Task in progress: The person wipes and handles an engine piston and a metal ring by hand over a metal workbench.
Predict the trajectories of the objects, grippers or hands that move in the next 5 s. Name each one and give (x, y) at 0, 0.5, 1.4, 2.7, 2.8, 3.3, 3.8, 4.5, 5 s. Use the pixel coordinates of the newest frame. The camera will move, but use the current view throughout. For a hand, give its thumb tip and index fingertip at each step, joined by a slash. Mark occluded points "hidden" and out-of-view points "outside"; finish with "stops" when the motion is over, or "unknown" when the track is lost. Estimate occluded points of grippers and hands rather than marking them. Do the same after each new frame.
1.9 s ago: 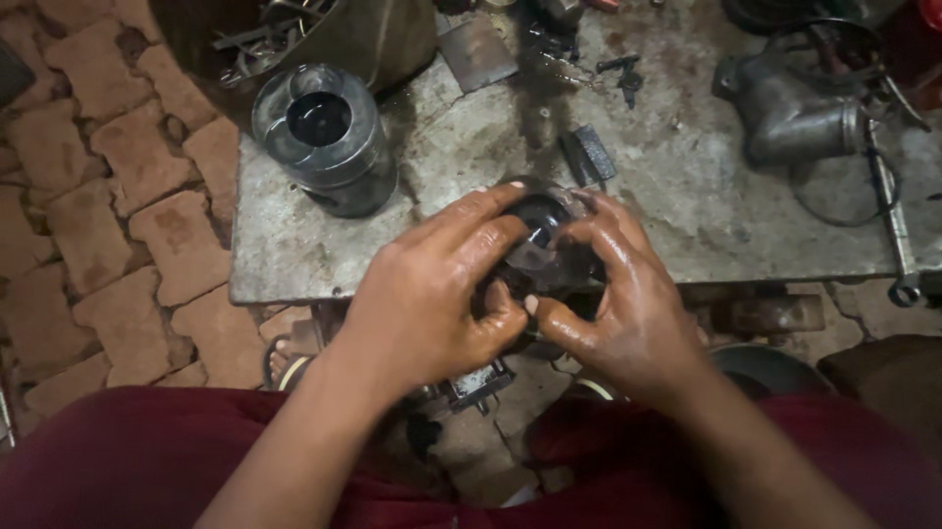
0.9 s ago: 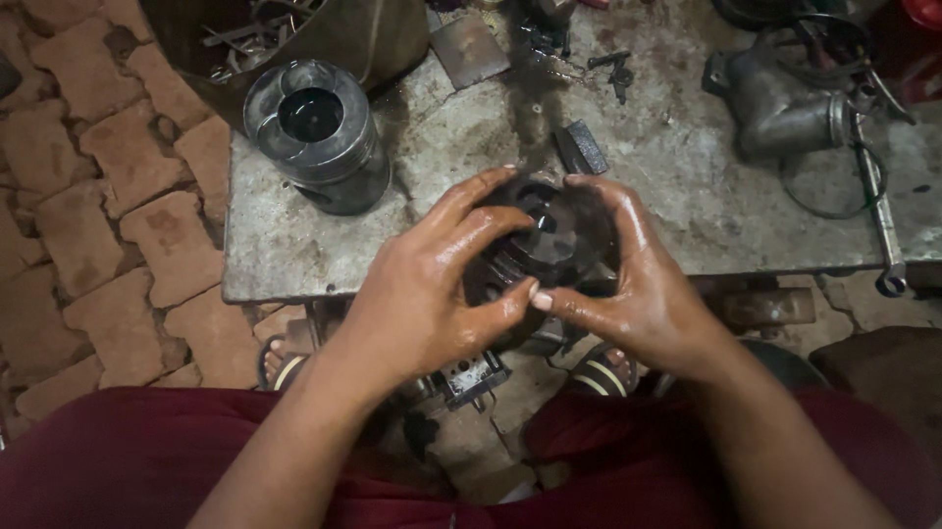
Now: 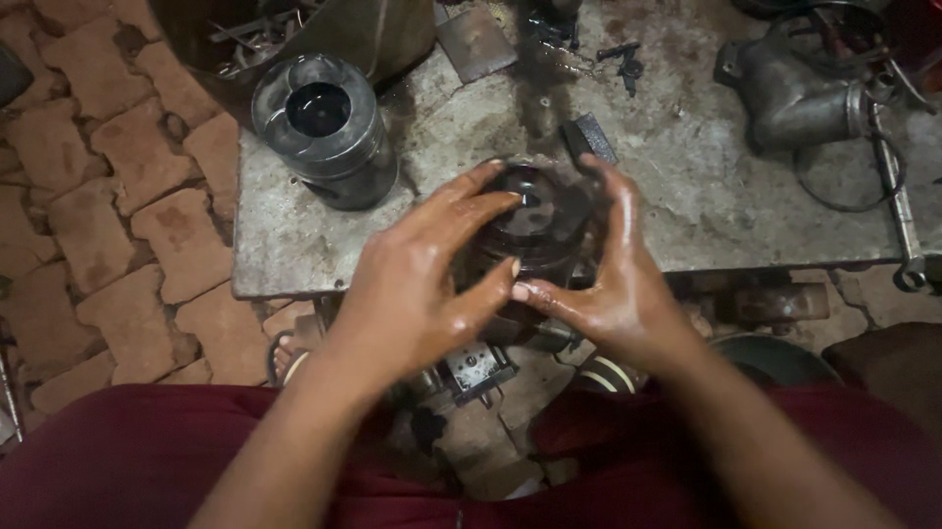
dark oily engine piston with ring: (531, 228) (532, 237) (549, 224) (541, 231) (542, 226) (542, 227) (548, 227) (513, 214) (510, 218)
left hand: (510, 278)/(507, 211) (493, 273)/(503, 187) (492, 246)/(483, 165) (519, 266)/(493, 155) (518, 259)/(492, 154) (521, 262)/(491, 158) (524, 267)/(486, 156) (486, 237)/(460, 155) (492, 261)/(481, 162)
right hand: (513, 305)/(588, 158) (527, 306)/(586, 171) (533, 291)/(607, 147) (533, 287)/(582, 158) (533, 283)/(581, 156) (527, 292)/(585, 156) (530, 280)/(583, 157) (533, 265)/(565, 161) (518, 266)/(549, 173)

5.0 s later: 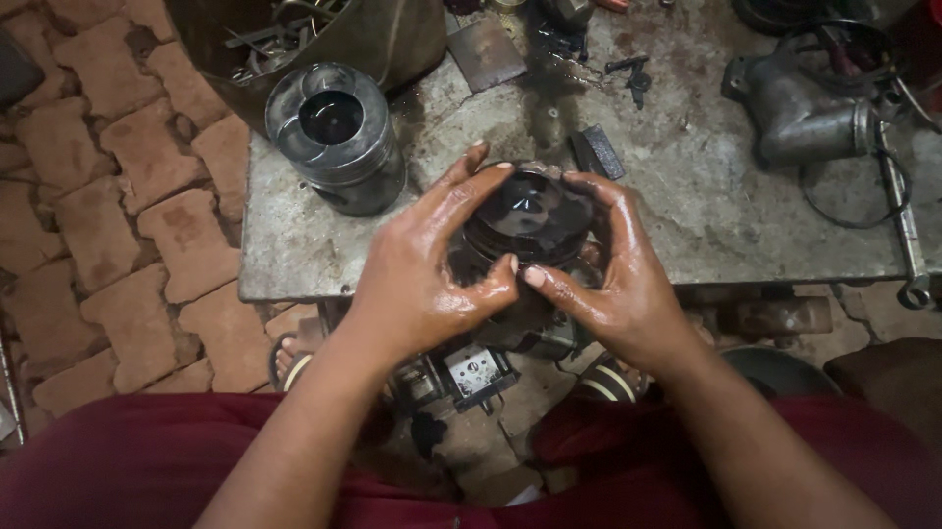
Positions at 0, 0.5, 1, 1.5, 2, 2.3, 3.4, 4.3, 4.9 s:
dark oily engine piston with ring: (525, 226) (531, 226) (537, 230) (530, 225) (541, 231) (543, 236) (532, 242) (534, 223) (536, 216)
left hand: (506, 270)/(498, 170) (509, 267)/(510, 197) (516, 272)/(508, 204) (511, 261)/(511, 200) (524, 272)/(522, 210) (525, 285)/(528, 216) (523, 302)/(442, 141) (536, 283)/(493, 159) (534, 260)/(511, 167)
right hand: (532, 275)/(565, 183) (524, 270)/(563, 172) (522, 280)/(539, 199) (548, 262)/(566, 181) (541, 286)/(575, 179) (526, 302)/(566, 170) (529, 332)/(599, 156) (539, 302)/(572, 163) (538, 268)/(577, 176)

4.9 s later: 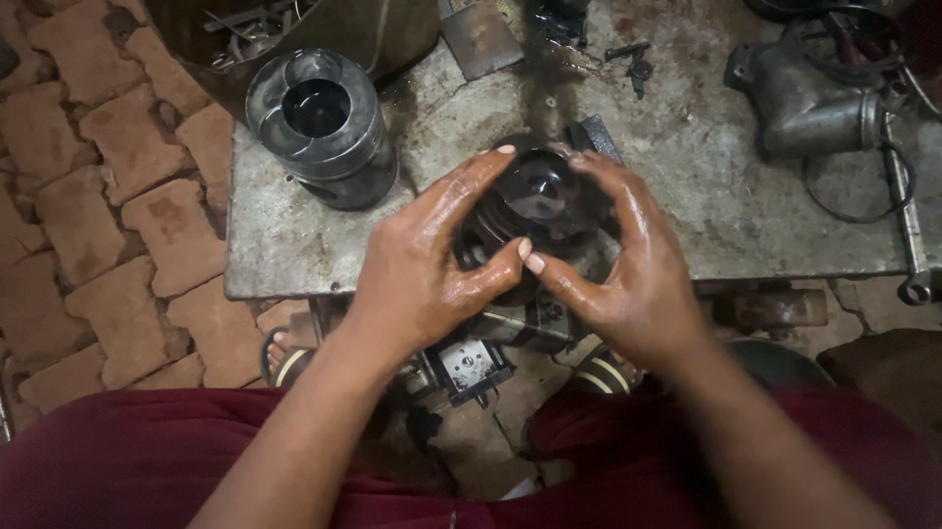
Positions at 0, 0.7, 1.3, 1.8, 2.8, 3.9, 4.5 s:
dark oily engine piston with ring: (533, 209) (532, 197) (531, 197) (535, 198) (533, 213) (521, 199) (505, 200)
left hand: (531, 255)/(507, 157) (546, 246)/(496, 150) (533, 243)/(491, 153) (544, 256)/(493, 156) (540, 281)/(498, 153) (523, 269)/(504, 153) (508, 260)/(483, 156)
right hand: (535, 262)/(576, 166) (546, 250)/(567, 164) (546, 245)/(567, 170) (555, 240)/(573, 171) (542, 298)/(582, 140) (531, 271)/(561, 133) (526, 267)/(573, 135)

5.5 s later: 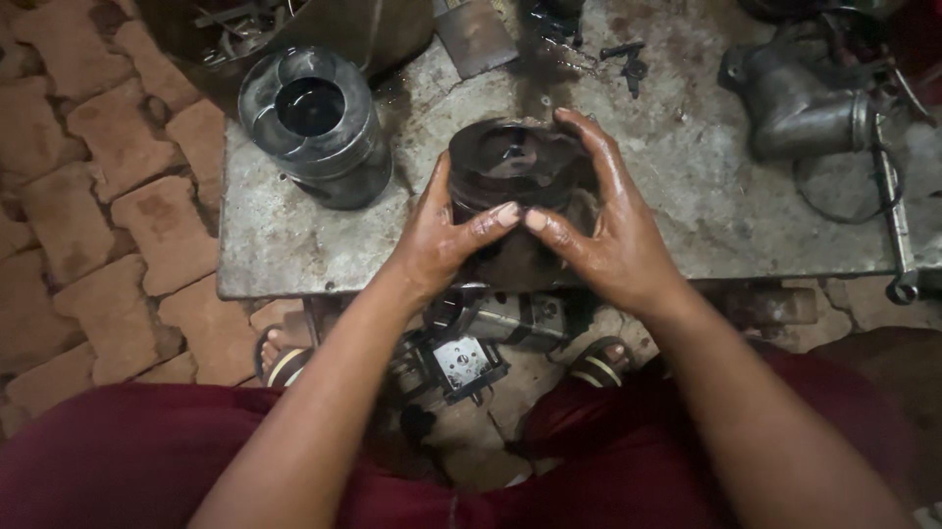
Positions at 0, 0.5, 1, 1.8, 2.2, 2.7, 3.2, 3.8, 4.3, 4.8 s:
dark oily engine piston with ring: (512, 194) (512, 188) (516, 191) (518, 194) (520, 199) (516, 189) (527, 192) (536, 198) (523, 192) (518, 192)
left hand: (514, 217)/(491, 145) (520, 199)/(451, 116) (527, 205)/(466, 126) (526, 211)/(470, 128) (513, 210)/(465, 133) (512, 221)/(470, 125) (524, 246)/(466, 119) (523, 248)/(480, 123) (498, 222)/(468, 126) (512, 240)/(468, 123)
right hand: (527, 222)/(562, 115) (524, 205)/(571, 120) (535, 205)/(575, 123) (535, 206)/(578, 147) (551, 203)/(571, 145) (508, 246)/(582, 111) (519, 262)/(583, 107) (521, 268)/(582, 114) (537, 239)/(584, 100) (522, 252)/(576, 113)

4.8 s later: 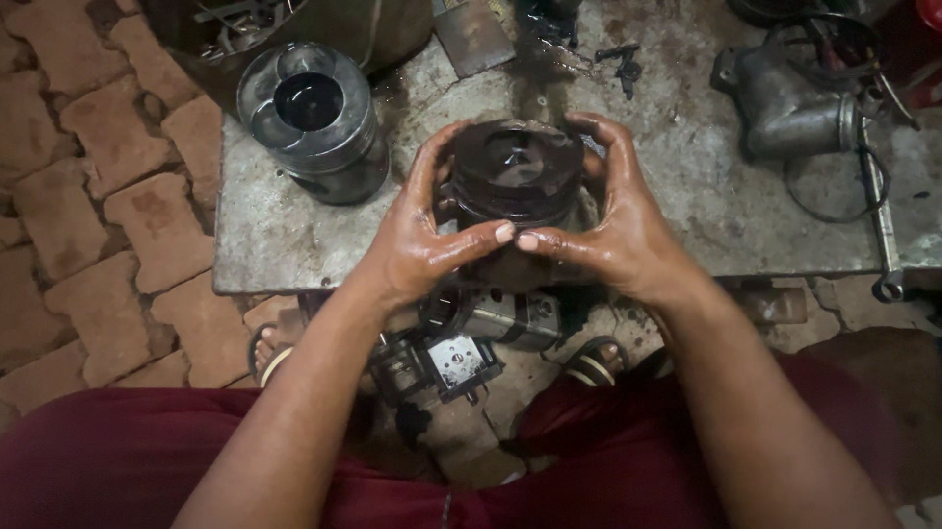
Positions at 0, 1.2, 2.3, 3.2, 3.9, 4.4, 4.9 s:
left hand: (509, 235)/(466, 120) (508, 218)/(460, 118) (514, 203)/(485, 150) (514, 201)/(480, 133) (511, 200)/(486, 137) (512, 201)/(487, 141) (508, 212)/(484, 137)
right hand: (519, 246)/(571, 112) (518, 207)/(555, 115) (522, 190)/(564, 131) (523, 193)/(568, 133) (541, 188)/(572, 134) (543, 190)/(578, 139) (522, 204)/(571, 131)

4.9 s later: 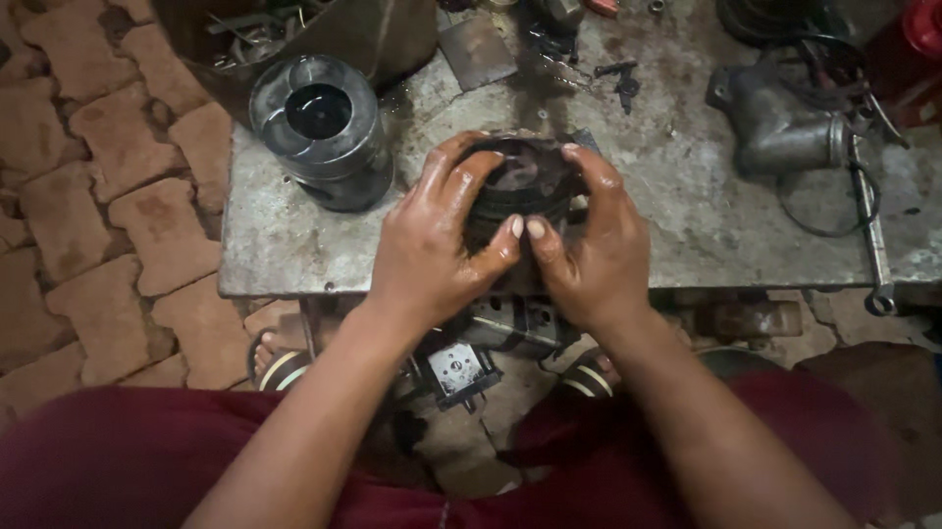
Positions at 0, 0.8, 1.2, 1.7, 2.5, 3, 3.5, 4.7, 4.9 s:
dark oily engine piston with ring: (523, 194) (519, 206) (518, 208) (516, 217) (519, 213) (525, 234) stops
left hand: (516, 226)/(493, 154) (528, 257)/(462, 137) (521, 252)/(468, 149) (509, 266)/(459, 165) (497, 252)/(464, 159) (506, 282)/(486, 168) (508, 271)/(498, 166) (506, 258)/(474, 156) (511, 254)/(487, 170)
right hand: (528, 218)/(576, 150) (516, 258)/(576, 139) (502, 261)/(560, 161) (498, 271)/(558, 169) (507, 266)/(567, 156) (528, 309)/(556, 159) (526, 308)/(510, 142) (518, 295)/(525, 160) (511, 281)/(530, 158)

